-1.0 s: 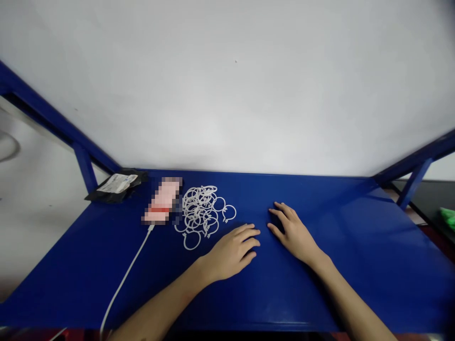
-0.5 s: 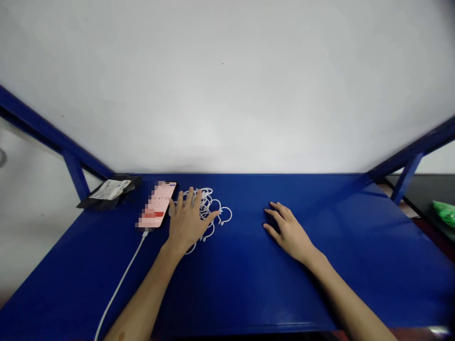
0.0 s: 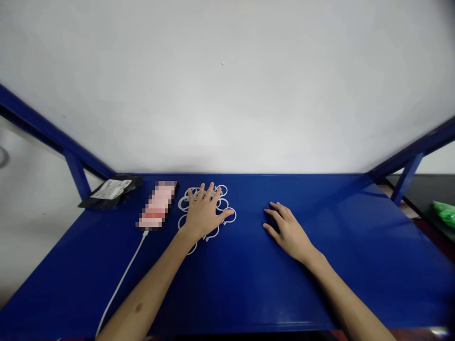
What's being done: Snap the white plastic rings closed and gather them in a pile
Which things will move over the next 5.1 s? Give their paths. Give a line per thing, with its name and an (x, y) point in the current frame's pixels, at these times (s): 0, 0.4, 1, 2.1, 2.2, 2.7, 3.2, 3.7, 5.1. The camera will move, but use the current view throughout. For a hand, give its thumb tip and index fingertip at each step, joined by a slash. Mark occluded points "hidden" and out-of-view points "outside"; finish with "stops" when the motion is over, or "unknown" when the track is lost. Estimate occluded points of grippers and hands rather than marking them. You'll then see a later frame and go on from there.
white plastic ring: hidden hidden hidden (232, 205) (232, 205) (232, 205) (242, 207) (249, 238) (290, 214)
left hand: (232, 210)/(222, 189) (223, 209)/(217, 186) (220, 206)/(214, 186) (234, 222)/(233, 202) (248, 241)/(250, 224) (257, 253)/(262, 244) (250, 244)/(251, 233) (245, 236)/(249, 241) (228, 221)/(229, 220)
right hand: (266, 223)/(264, 210) (266, 223)/(264, 210) (266, 223)/(264, 210) (266, 223)/(264, 210) (267, 223)/(264, 210) (263, 223)/(257, 213) (247, 212)/(246, 212) (255, 235)/(255, 242) (291, 207)/(289, 208)

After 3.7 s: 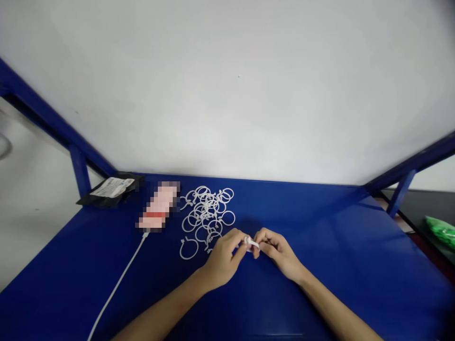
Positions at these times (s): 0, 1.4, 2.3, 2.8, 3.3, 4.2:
white plastic ring: (252, 243) (291, 221) (296, 219) stops
white plastic ring: (228, 218) (229, 219) (250, 241) (250, 243) (289, 218) (288, 220)
left hand: (247, 241)/(251, 247) (230, 226)/(230, 225) (246, 236)/(246, 235) (244, 240)/(246, 243) (229, 205)/(227, 201) (247, 235)/(249, 225)
right hand: (259, 241)/(257, 248) (292, 214)/(290, 216) (254, 241)/(252, 240) (256, 246)/(247, 245) (291, 211)/(288, 207) (261, 230)/(262, 235)

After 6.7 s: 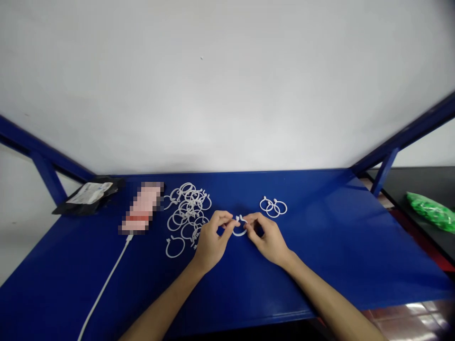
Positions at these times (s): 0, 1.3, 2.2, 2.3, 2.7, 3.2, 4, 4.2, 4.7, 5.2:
white plastic ring: (240, 226) (272, 208) hidden hidden hidden hidden hidden hidden hidden hidden
white plastic ring: hidden (209, 204) (241, 238) (241, 240) (239, 233) (251, 229) (272, 223) stops
white plastic ring: hidden hidden hidden hidden hidden (209, 201) (241, 242) (242, 247) (271, 208) hidden
left hand: (234, 221)/(233, 219) (210, 212)/(210, 213) (240, 228)/(236, 220) (240, 229)/(236, 222) (233, 222)/(229, 216) (210, 209)/(210, 210) (238, 230)/(237, 225) (240, 232)/(239, 232) (201, 204)/(198, 198) (220, 216)/(226, 217)
right hand: (247, 225)/(243, 223) (274, 201)/(271, 197) (245, 230)/(237, 232) (245, 232)/(237, 235) (247, 230)/(238, 228) (276, 200)/(279, 192) (242, 233)/(238, 235) (243, 238)/(239, 244) (268, 206)/(265, 201) (257, 215)/(254, 204)

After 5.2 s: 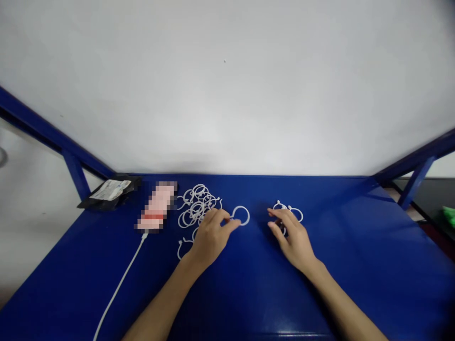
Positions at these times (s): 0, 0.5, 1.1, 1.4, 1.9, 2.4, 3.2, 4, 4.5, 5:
white plastic ring: (241, 216) (258, 238) (253, 248) (254, 240) (287, 213) hidden hidden hidden hidden hidden
white plastic ring: hidden (216, 204) (216, 204) (216, 204) (215, 207) (255, 231) (258, 253) (276, 223) hidden hidden
white plastic ring: hidden hidden hidden hidden hidden hidden hidden (218, 214) (246, 237) (248, 255)
left hand: (233, 221)/(240, 222) (248, 235)/(253, 234) (246, 233)/(251, 236) (246, 230)/(247, 228) (218, 212)/(218, 214) (262, 251)/(261, 248) (256, 238)/(247, 237) (219, 208)/(218, 208) (249, 233)/(244, 232) (252, 246)/(242, 241)
right hand: (272, 223)/(268, 210) (261, 229)/(257, 227) (255, 244)/(255, 247) (256, 238)/(253, 239) (286, 211)/(282, 203) (258, 231)/(252, 234) (259, 244)/(245, 241) (266, 226)/(264, 219) (253, 236)/(253, 235) (251, 245)/(248, 247)

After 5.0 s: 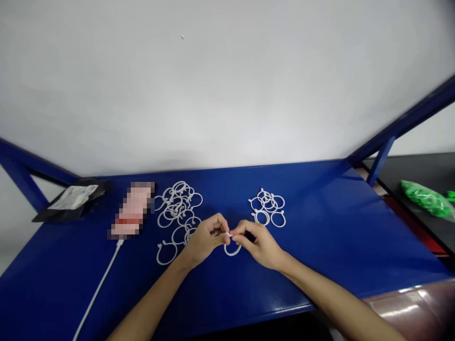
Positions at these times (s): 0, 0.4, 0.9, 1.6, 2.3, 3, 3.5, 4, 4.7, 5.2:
white plastic ring: (232, 245) (238, 247) (267, 201) hidden hidden hidden hidden hidden hidden hidden
white plastic ring: hidden hidden (201, 222) (230, 228) (241, 235) (254, 220) hidden hidden hidden hidden
white plastic ring: hidden hidden hidden hidden hidden (209, 244) (218, 234) (236, 223) (237, 240) (236, 242)
left hand: (236, 237)/(226, 233) (241, 236)/(234, 236) (202, 214)/(203, 217) (224, 222)/(220, 233) (233, 224)/(222, 235) (219, 234)/(221, 226) (220, 223)/(217, 226) (234, 235)/(232, 220) (231, 229)/(230, 233) (228, 227)/(229, 236)
right hand: (234, 236)/(232, 238) (236, 237)/(234, 243) (267, 198)/(264, 191) (237, 229)/(236, 224) (238, 227)/(234, 225) (254, 215)/(249, 213) (247, 221)/(243, 214) (240, 222)/(237, 210) (237, 236)/(234, 238) (236, 235)/(235, 238)

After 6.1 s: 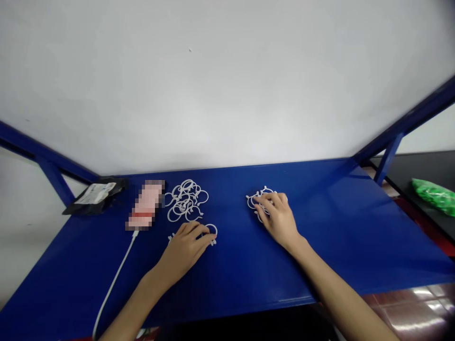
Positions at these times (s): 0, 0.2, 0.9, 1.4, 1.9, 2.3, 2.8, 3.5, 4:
white plastic ring: (210, 233) (232, 236) (238, 235) (237, 239) (270, 201) hidden hidden hidden hidden
white plastic ring: (202, 197) (202, 197) (202, 197) (202, 197) (202, 197) (236, 219) (240, 230) (272, 200) hidden
white plastic ring: hidden (191, 214) (191, 214) (191, 214) (191, 214) (191, 214) (191, 214) (203, 218) (211, 220)
left hand: (207, 239)/(219, 237) (227, 233)/(236, 234) (234, 227)/(240, 226) (237, 228)/(233, 231) (206, 204)/(204, 201) (228, 221)/(235, 225) (235, 228)/(234, 223) (213, 216)/(209, 207) (216, 223)/(219, 214)
right hand: (257, 207)/(252, 199) (239, 230)/(232, 220) (236, 225)/(242, 230) (237, 233)/(238, 239) (267, 197)/(267, 195) (255, 208)/(251, 200) (241, 223)/(237, 225) (268, 196)/(264, 192) (270, 193)/(270, 192)

